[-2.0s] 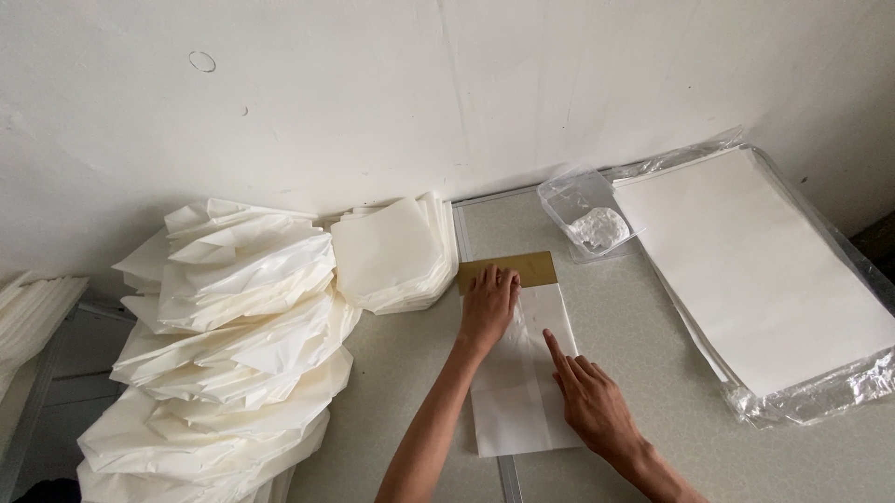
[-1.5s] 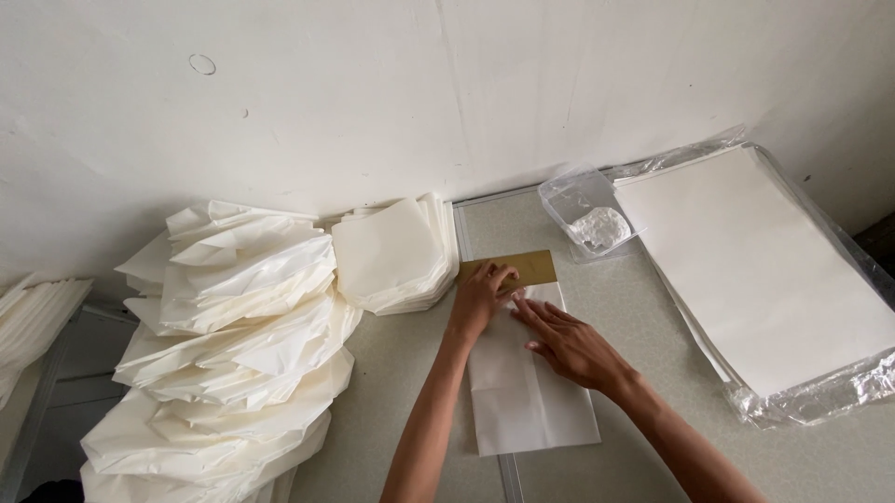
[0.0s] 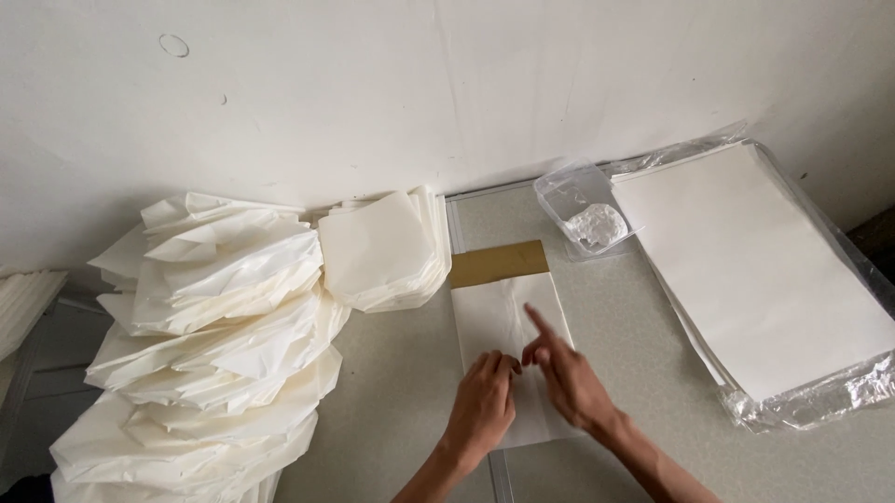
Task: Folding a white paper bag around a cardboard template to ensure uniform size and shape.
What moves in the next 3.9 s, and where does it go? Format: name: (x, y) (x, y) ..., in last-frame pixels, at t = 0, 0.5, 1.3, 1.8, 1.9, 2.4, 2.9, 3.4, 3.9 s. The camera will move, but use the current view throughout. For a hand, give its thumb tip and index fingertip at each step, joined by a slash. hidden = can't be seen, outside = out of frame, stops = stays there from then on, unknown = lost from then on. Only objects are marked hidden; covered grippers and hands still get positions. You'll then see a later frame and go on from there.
left hand: (502, 379)/(515, 373) (486, 387)/(494, 380) (499, 389)/(499, 383) (485, 392)/(487, 389) (508, 410)/(487, 388) (531, 450)/(485, 385) (493, 380)/(484, 391) (482, 371)/(477, 396) (484, 373)/(476, 393)
right hand: (540, 351)/(532, 305) (544, 376)/(540, 329) (532, 383)/(531, 333) (549, 393)/(546, 331) (547, 426)/(547, 339) (562, 439)/(529, 364) (555, 425)/(525, 367) (556, 430)/(518, 368) (532, 435)/(517, 354)

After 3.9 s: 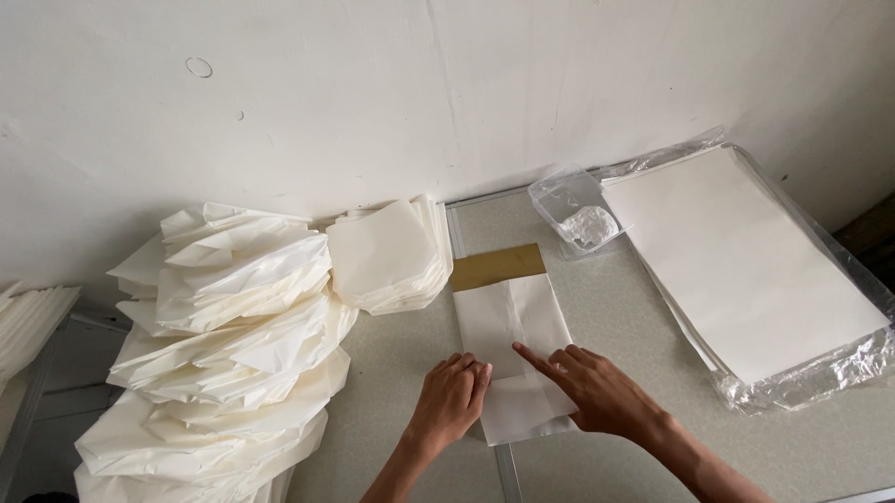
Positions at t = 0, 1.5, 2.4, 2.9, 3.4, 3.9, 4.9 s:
white paper bag: (516, 356) (514, 350) (517, 354) (519, 355) (519, 353) (519, 341) (519, 338)
left hand: (488, 368)/(480, 390) (487, 379)/(480, 381) (489, 388)/(482, 386) (488, 383)/(479, 386) (490, 378)/(483, 368) (487, 364)/(484, 301) (518, 328)/(489, 264)
right hand: (536, 427)/(518, 347) (561, 411)/(543, 323) (589, 376)/(545, 341) (576, 380)/(548, 333) (568, 380)/(551, 326) (561, 360)/(549, 311) (532, 330)/(544, 279)

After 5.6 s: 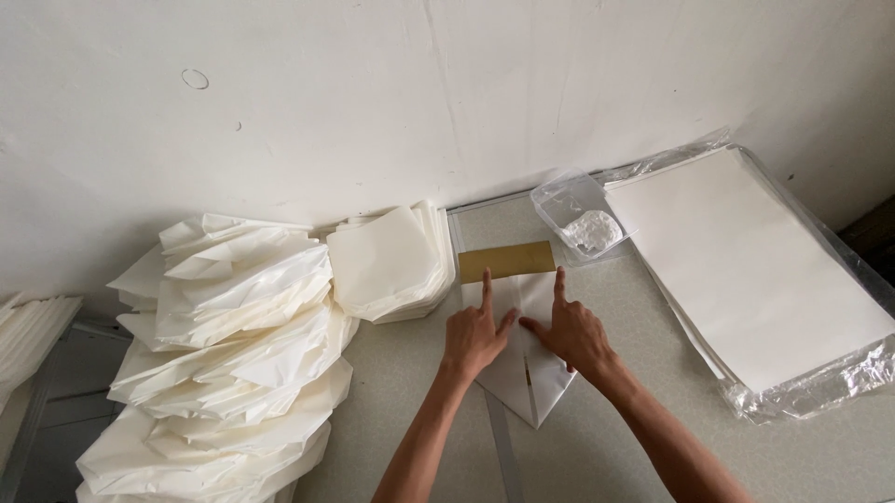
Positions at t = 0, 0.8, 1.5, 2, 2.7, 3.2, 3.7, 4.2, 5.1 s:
left hand: (518, 312)/(487, 274) (525, 324)/(495, 295) (529, 330)/(521, 321) (535, 326)/(522, 325) (533, 325)/(527, 325) stops
right hand: (517, 323)/(557, 274) (543, 332)/(532, 311) (546, 328)/(538, 312) (566, 264)/(576, 229) (550, 325)/(535, 312) (555, 325)/(538, 316) (555, 321)/(540, 297) (555, 324)/(538, 301) (551, 329)/(534, 310)

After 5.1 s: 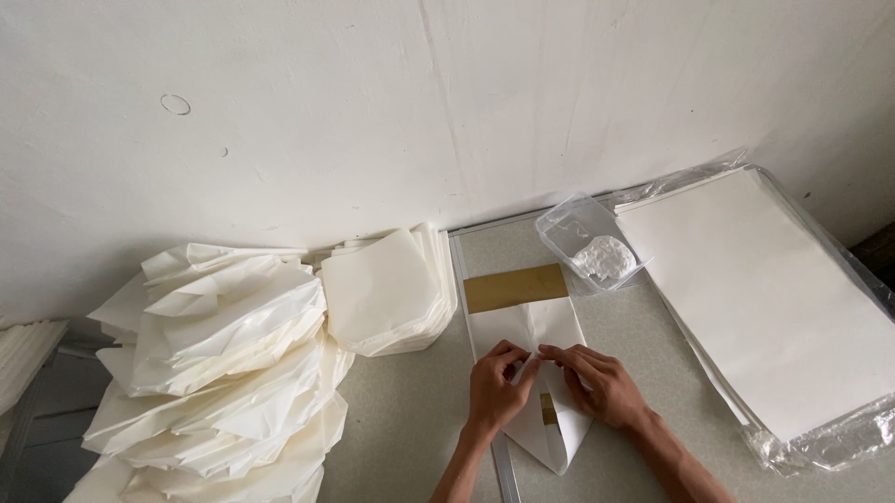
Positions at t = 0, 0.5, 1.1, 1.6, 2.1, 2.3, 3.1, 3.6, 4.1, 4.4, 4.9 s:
left hand: (540, 360)/(536, 365) (536, 352)/(535, 351) (539, 350)/(537, 351) (525, 347)/(532, 366) (538, 365)/(525, 344) (530, 369)/(520, 356) (505, 381)/(508, 374) (507, 379)/(504, 362) (490, 375)/(534, 361) (540, 386)/(528, 371) (568, 381)/(531, 314)
right hand: (562, 367)/(544, 346) (559, 363)/(553, 325) (555, 364)/(547, 330) (557, 361)/(550, 328) (571, 348)/(559, 322) (565, 373)/(554, 334) (552, 377)/(536, 345) (550, 381)/(552, 326) (566, 396)/(583, 337) (580, 402)/(598, 342) (581, 407)/(610, 343)

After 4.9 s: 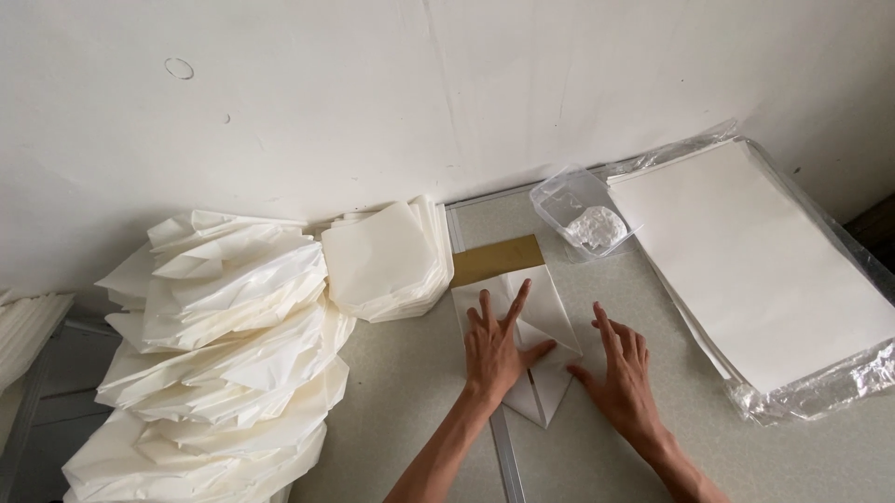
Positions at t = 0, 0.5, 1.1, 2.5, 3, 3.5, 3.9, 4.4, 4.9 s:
left hand: (559, 344)/(523, 279) (555, 335)/(519, 273) (552, 335)/(521, 273) (551, 331)/(518, 269) (521, 299)/(505, 255) (483, 281)/(480, 244) (501, 345)/(486, 259) (514, 329)/(489, 259) (514, 312)/(494, 263)
right hand: (571, 369)/(599, 307) (545, 412)/(582, 331) (514, 397)/(532, 303) (523, 416)/(542, 323) (491, 378)/(529, 293) (479, 348)/(529, 262) (491, 327)/(536, 237) (537, 323)/(549, 258) (512, 314)/(544, 250)

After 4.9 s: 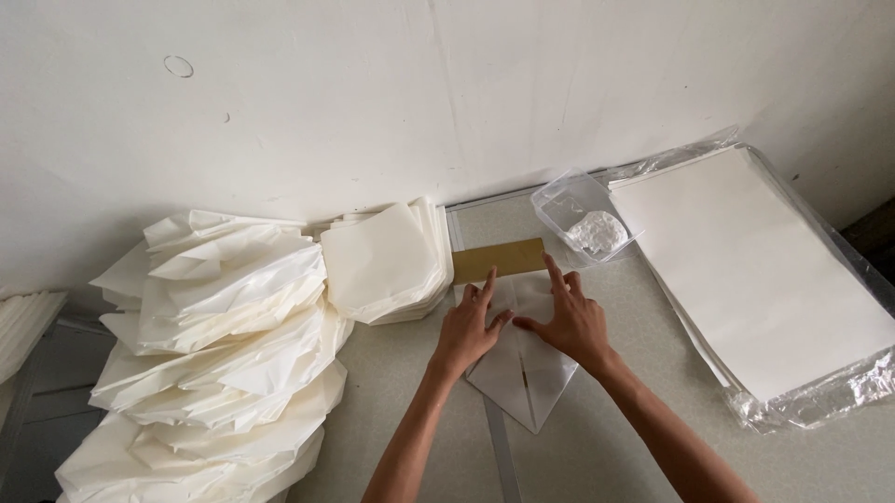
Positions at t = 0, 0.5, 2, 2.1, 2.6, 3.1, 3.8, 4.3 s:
left hand: (514, 316)/(494, 267) (511, 311)/(496, 266) (524, 314)/(487, 263) (523, 313)/(487, 262) (524, 312)/(488, 259) (522, 313)/(486, 255) stops
right hand: (512, 319)/(544, 254) (530, 329)/(545, 268) (542, 388)/(565, 314) (534, 406)/(557, 326) (517, 389)/(547, 303) (516, 427)/(529, 322) (532, 353)/(520, 325) (530, 355)/(523, 329)

